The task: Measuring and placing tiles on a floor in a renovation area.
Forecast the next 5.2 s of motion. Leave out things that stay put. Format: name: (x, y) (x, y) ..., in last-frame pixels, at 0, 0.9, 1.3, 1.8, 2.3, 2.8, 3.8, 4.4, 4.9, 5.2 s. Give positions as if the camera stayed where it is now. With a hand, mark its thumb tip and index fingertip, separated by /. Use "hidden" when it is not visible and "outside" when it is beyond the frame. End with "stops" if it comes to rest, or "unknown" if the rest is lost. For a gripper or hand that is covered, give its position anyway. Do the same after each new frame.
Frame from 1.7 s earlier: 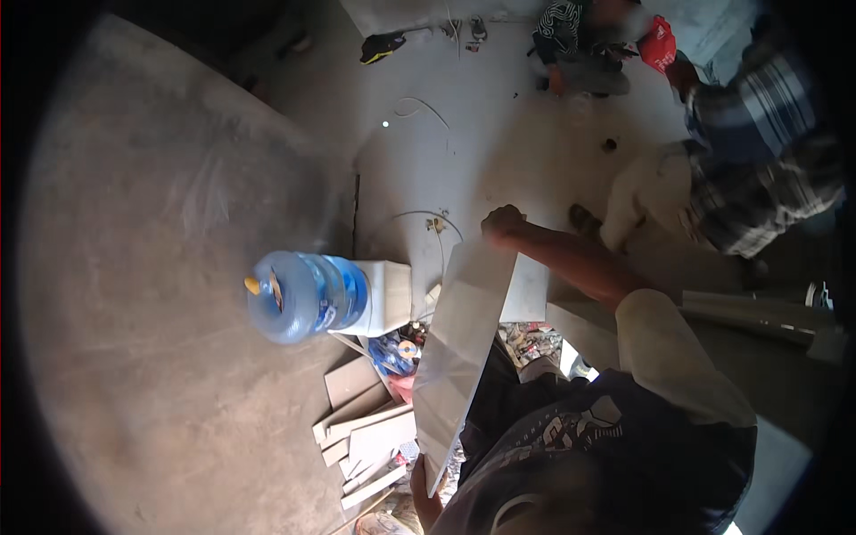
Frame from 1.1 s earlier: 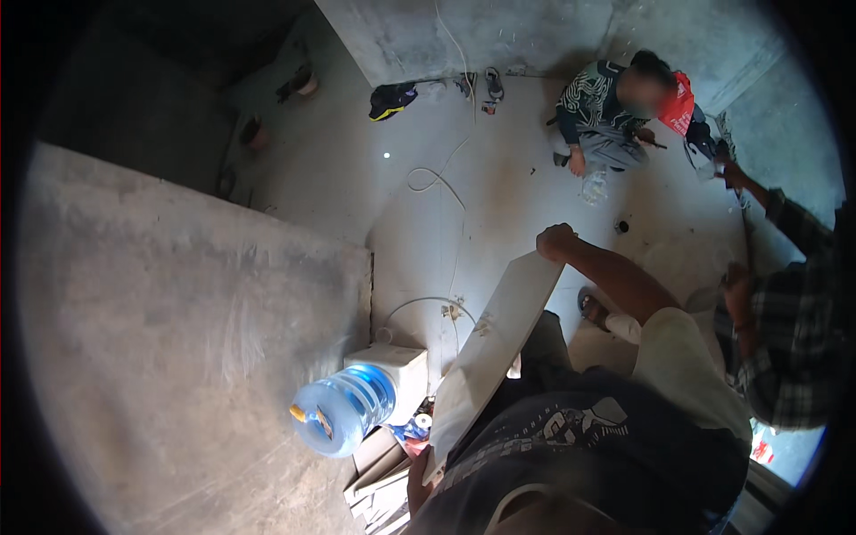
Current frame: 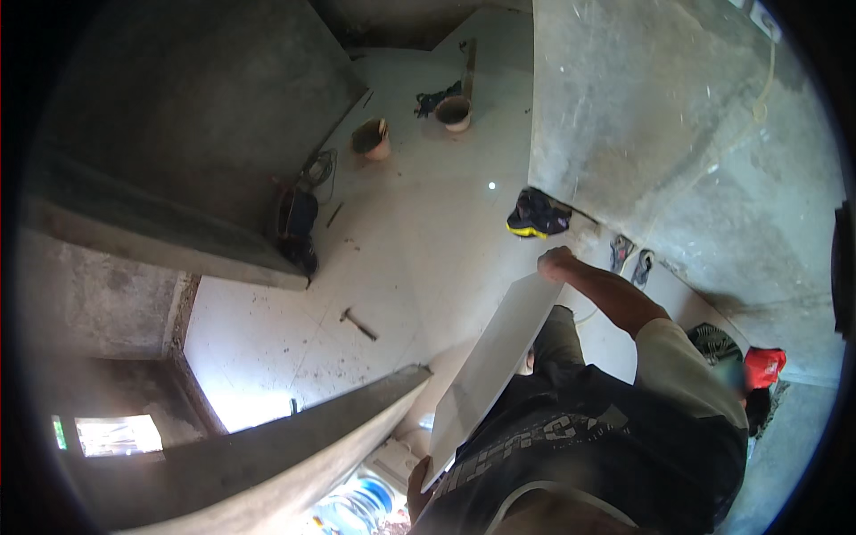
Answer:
large white square tile: (492, 365) (417, 146) (392, 103) (376, 62) (363, 40) (385, 29) (389, 30) (387, 36) (385, 47) (386, 52)
left hand: (436, 462)/(428, 453) (370, 198)/(368, 202) (335, 139)/(338, 146) (325, 91)/(329, 99) (317, 55)/(320, 61) (339, 45)/(342, 51) (364, 52)/(367, 56) (362, 54)/(367, 56) (371, 68)/(373, 68) (371, 72)/(374, 73)
right hand: (553, 276)/(550, 271) (465, 102)/(462, 104) (449, 76)/(451, 77) (424, 40)/(424, 41) (416, 23)/(416, 25) (435, 13)/(438, 13) (417, 7)/(423, 8) (412, 16)/(416, 17) (411, 23)/(414, 25) (414, 30)/(417, 31)

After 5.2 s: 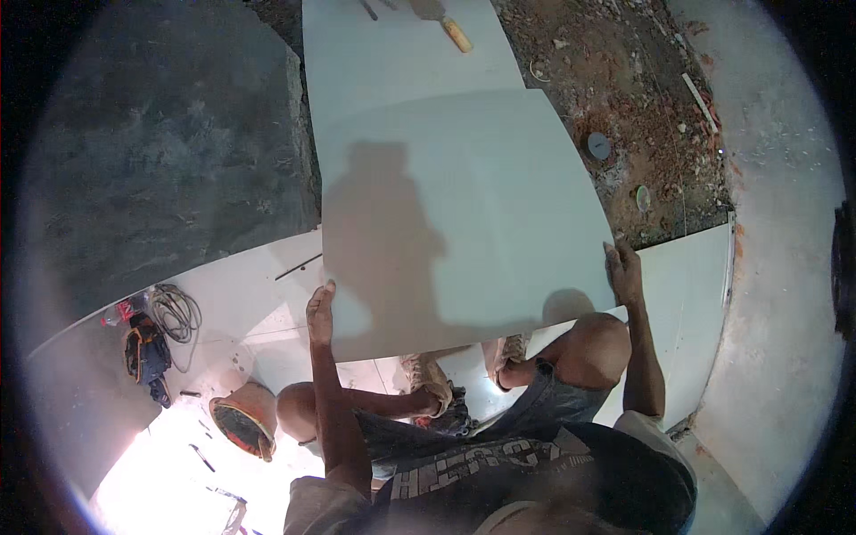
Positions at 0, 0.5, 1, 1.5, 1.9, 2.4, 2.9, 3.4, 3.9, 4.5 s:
large white square tile: (461, 218) (446, 212) stops
left hand: (329, 283)/(339, 287) (348, 276)/(339, 295) (353, 267)/(346, 286) (356, 274)/(350, 282) (369, 273)/(358, 267) (364, 299)/(352, 296) stops
right hand: (610, 245)/(610, 251) (577, 255)/(582, 255) (573, 238)/(568, 235) (575, 238)/(568, 232) (573, 239)/(570, 236) (553, 240)/(555, 240) (546, 239)/(553, 233) (556, 232)/(553, 234) (558, 237)/(559, 233) (550, 240)/(550, 238)

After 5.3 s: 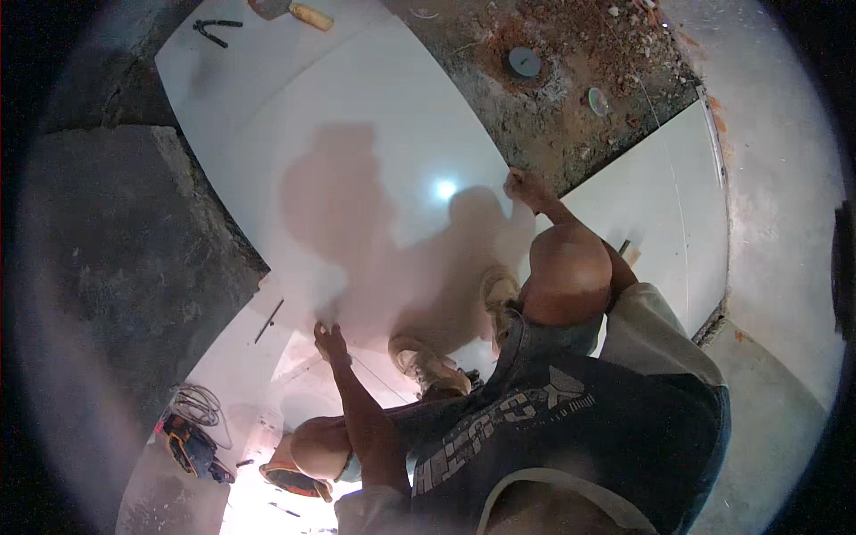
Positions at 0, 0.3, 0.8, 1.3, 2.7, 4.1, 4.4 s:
large white square tile: (381, 194) (379, 195) (375, 203) (382, 227) (594, 286) stops
left hand: (338, 323)/(321, 320) (335, 322)/(319, 318) (336, 321)/(324, 318) (344, 307)/(336, 298) (589, 362)/(589, 355) unknown
right hand: (508, 193)/(511, 181) (509, 184)/(506, 176) (512, 180)/(511, 177) (477, 177)/(469, 158) (360, 207)/(359, 198) (446, 258)/(444, 249) (525, 286)/(527, 279)

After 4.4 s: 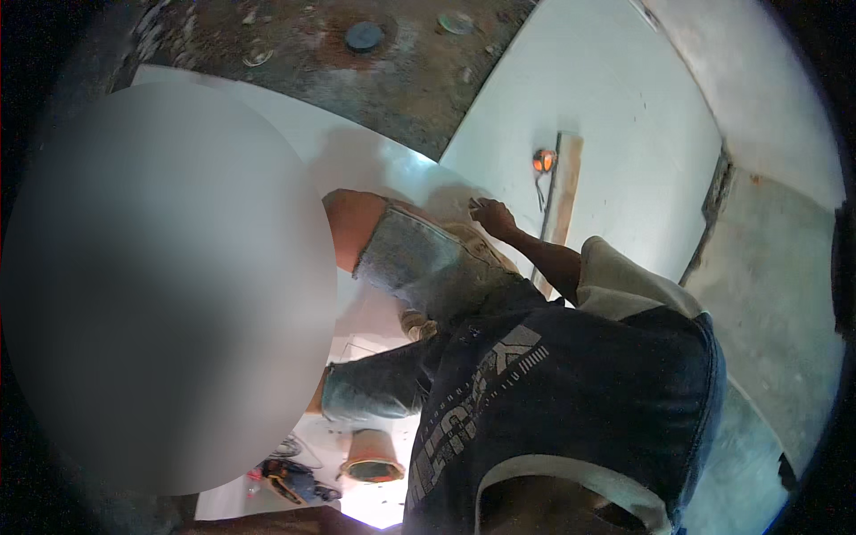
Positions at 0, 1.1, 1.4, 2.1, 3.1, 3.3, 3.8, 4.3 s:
orange and black tape measure: (543, 160) (504, 143) (443, 125) (420, 156) (356, 290) (338, 286) (304, 275) (320, 285)
small flat grey rectangular plate: hidden hidden hidden hidden (317, 247) (301, 247) (265, 274) (252, 313)
right hand: (474, 216)/(476, 209) (492, 152)/(513, 138) (443, 130)/(434, 136) (417, 188)/(404, 117) (335, 257)/(323, 235) (331, 289)/(307, 256) (325, 301)/(309, 237) (310, 330)/(295, 273)

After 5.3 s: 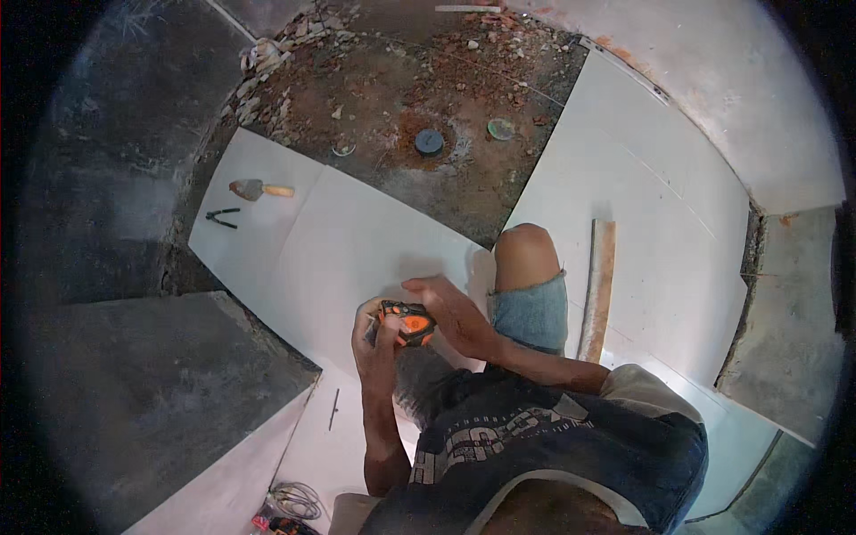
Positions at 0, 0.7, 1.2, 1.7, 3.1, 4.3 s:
orange and black tape measure: (408, 324) (450, 268) (612, 241) (606, 237) (528, 248) (561, 209)
small flat grey rectangular plate: (370, 325) (352, 285) hidden hidden hidden hidden
left hand: (397, 312)/(391, 303) (376, 274)/(371, 275) (316, 170)/(316, 168) (413, 292)/(407, 281) (490, 214)/(483, 217) (415, 282)/(408, 274)
right hand: (419, 306)/(411, 280) (437, 282)/(426, 251) (606, 239)/(607, 238) (601, 234)/(604, 236) (519, 240)/(521, 241) (556, 206)/(558, 205)

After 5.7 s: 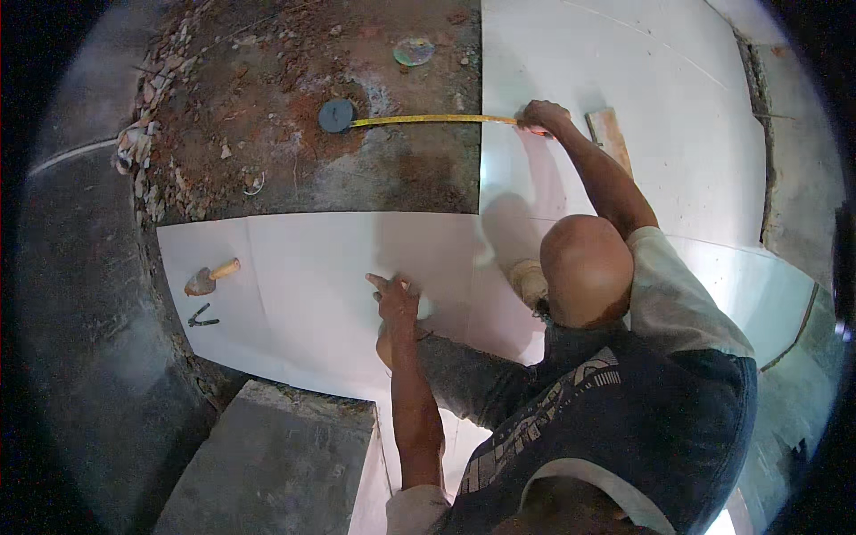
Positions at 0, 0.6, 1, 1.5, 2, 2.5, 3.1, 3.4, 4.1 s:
orange and black tape measure: (535, 126) (541, 127) (541, 126) (545, 129) (549, 130) (548, 128) (519, 270) (509, 251) (543, 183)
left hand: (417, 287)/(404, 276) (419, 298)/(405, 285) (415, 294)/(404, 282) (420, 289)/(402, 279) (425, 289)/(401, 274) (426, 280)/(402, 272) (430, 261)/(423, 252) (493, 256)/(485, 245) (444, 233)/(428, 206)
right hand: (528, 128)/(531, 122) (524, 124)/(531, 124) (530, 127)/(529, 123) (530, 128)/(537, 127) (534, 130)/(540, 127) (528, 129)/(538, 126) (501, 263)/(509, 268) (488, 246)/(496, 250) (529, 185)/(527, 177)

